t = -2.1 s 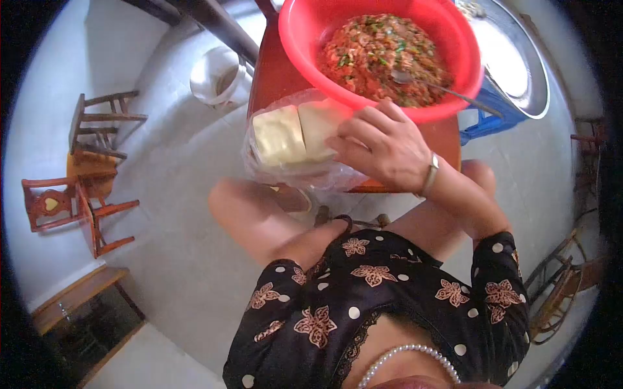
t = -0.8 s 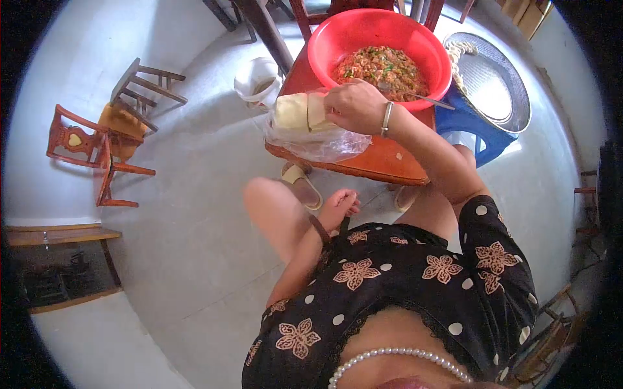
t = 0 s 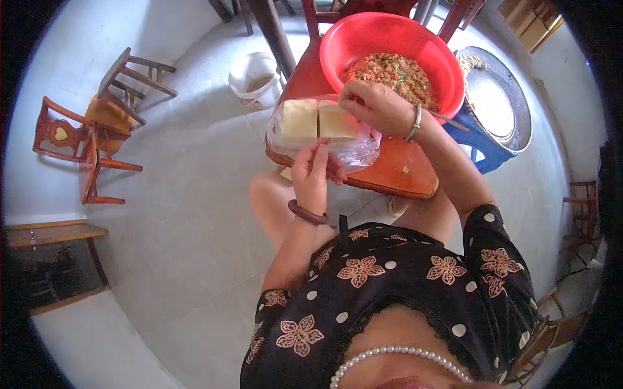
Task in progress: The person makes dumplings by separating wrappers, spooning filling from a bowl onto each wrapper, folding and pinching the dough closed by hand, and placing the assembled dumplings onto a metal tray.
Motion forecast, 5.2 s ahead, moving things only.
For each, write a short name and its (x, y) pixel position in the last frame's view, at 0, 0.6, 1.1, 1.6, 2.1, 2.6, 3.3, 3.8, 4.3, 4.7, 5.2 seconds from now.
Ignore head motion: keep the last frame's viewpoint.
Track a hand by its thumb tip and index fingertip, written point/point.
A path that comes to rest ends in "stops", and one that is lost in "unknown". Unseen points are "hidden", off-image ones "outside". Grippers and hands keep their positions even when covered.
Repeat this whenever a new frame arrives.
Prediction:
metal spoon: (441, 117) (441, 117) (441, 117) (434, 100) (417, 123) (416, 126) (420, 120) (428, 119) (411, 163) (409, 168) (404, 158)
square dumpling wrapper: (337, 119) (372, 143) (383, 163) (387, 161) (382, 165) (381, 161) (376, 154) (390, 136) (382, 141) (372, 150) (372, 150)
left hand: (323, 148)/(332, 143) (312, 94)/(351, 89) (386, 160)/(395, 156) (379, 157)/(390, 155) (373, 163)/(383, 158) (371, 158)/(385, 154) (360, 142)/(379, 141) (366, 113)/(392, 111) (360, 119)/(389, 120) (350, 129)/(378, 130) (350, 132)/(378, 128)
right hand: (347, 105)/(348, 103) (378, 116)/(371, 124) (447, 166)/(446, 162) (453, 111)/(449, 102) (436, 149)/(429, 126) (434, 145)/(430, 131) (451, 114)/(439, 121) (482, 127)/(469, 126) (448, 189)/(436, 180) (450, 195)/(435, 184) (439, 190)/(432, 178)

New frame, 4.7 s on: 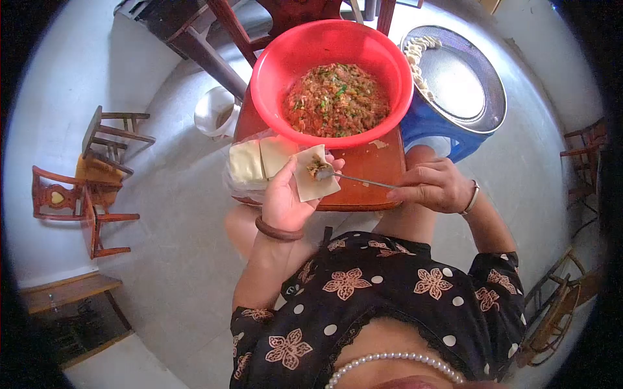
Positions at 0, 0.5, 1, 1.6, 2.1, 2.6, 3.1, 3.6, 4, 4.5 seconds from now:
metal spoon: (362, 181) (354, 172) (378, 126) (382, 120) stops
square dumpling wrapper: (316, 173) (317, 173) (318, 177) (328, 181) (344, 183) (344, 178) (345, 175) (347, 182) (355, 186) (355, 181)
left hand: (292, 155)/(322, 149) (293, 159)/(322, 147) (295, 161)/(323, 150) (306, 164)/(329, 155) (332, 175)/(346, 169) (348, 185)/(348, 166) (345, 185)/(344, 172) (352, 188)/(350, 177) (348, 189)/(353, 183) (345, 186)/(342, 172)
right hand: (414, 199)/(392, 193) (401, 197)/(386, 188) (415, 146)/(403, 139) (394, 170)/(393, 159) (359, 185)/(360, 175) (363, 169)/(366, 156) (356, 179)/(354, 167) (364, 183)/(364, 170) (361, 190)/(362, 181) (367, 189)/(365, 184)

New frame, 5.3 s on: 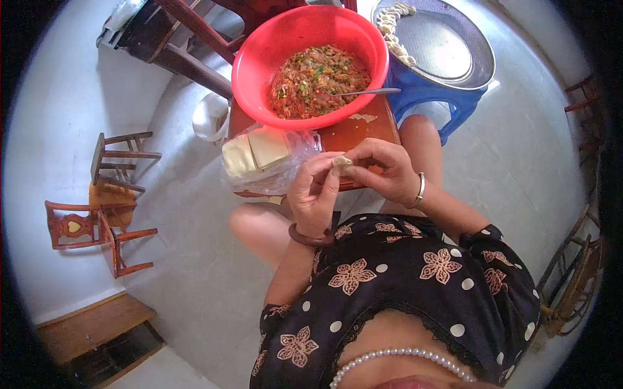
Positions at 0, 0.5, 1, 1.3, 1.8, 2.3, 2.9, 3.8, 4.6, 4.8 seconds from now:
square dumpling wrapper: (342, 162) (348, 170) (347, 177) (354, 171) (428, 67) hidden hidden hidden hidden hidden
square dumpling wrapper: (268, 146) (268, 146) (268, 146) (268, 146) (268, 146) (268, 146) (268, 146) (278, 131) (269, 114) (273, 118)
left hand: (337, 171)/(335, 161) (340, 176)/(342, 171) (353, 174)/(346, 164) (364, 166)/(360, 160) (332, 174)/(341, 172) (333, 181)/(343, 180) (296, 187)/(306, 186) (299, 176)/(310, 176) (291, 155)/(291, 141) (274, 153)/(300, 147)
right hand: (349, 173)/(349, 160) (354, 175)/(355, 162) (365, 180)/(364, 169) (374, 168)/(376, 162) (447, 62)/(448, 62) (417, 66)/(420, 59) (285, 161)/(282, 152) (298, 130)/(302, 128) (270, 103)/(275, 104) (268, 97)/(262, 95)

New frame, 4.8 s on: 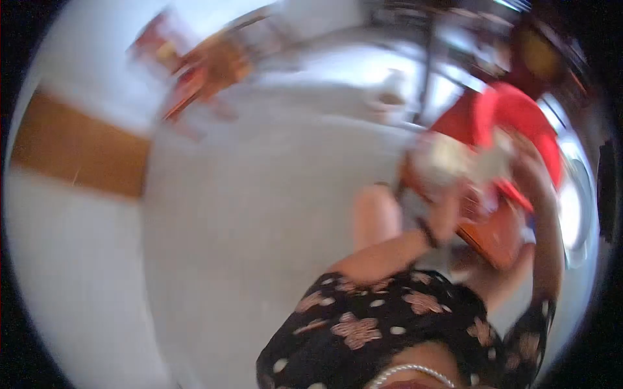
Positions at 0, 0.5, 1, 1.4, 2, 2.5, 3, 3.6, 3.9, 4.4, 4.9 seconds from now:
metal spoon: (542, 203) (542, 203) (542, 203) (542, 203) (542, 203) (542, 203) (542, 203) (542, 203) (542, 203) (534, 193) hidden
square dumpling wrapper: hidden hidden (548, 201) (548, 201) (551, 201) (552, 195) (552, 194) (559, 199) (557, 199) (565, 201) (565, 201)
square dumpling wrapper: (492, 160) (478, 232) (482, 248) (496, 247) (492, 250) (485, 251) (480, 247) (478, 244) (477, 245) (479, 210) (483, 212)
left hand: (461, 179)/(477, 192) (472, 224)/(481, 230) (486, 245)/(490, 244) (500, 241)/(503, 237) (495, 245)/(498, 241) (489, 245)/(492, 241) (482, 242)/(487, 237) (481, 241)/(485, 235) (480, 239)/(483, 235) (483, 201)/(489, 202) (485, 198)/(490, 202)
right hand: (507, 148)/(494, 137) (493, 221)/(489, 223) (515, 245)/(508, 244) (564, 213)/(566, 217) (562, 205)/(561, 204) (557, 203)/(562, 196) (558, 202)/(559, 198) (560, 204)/(559, 199) (557, 203)/(557, 199) (527, 212)/(531, 195) (531, 172)/(530, 162)

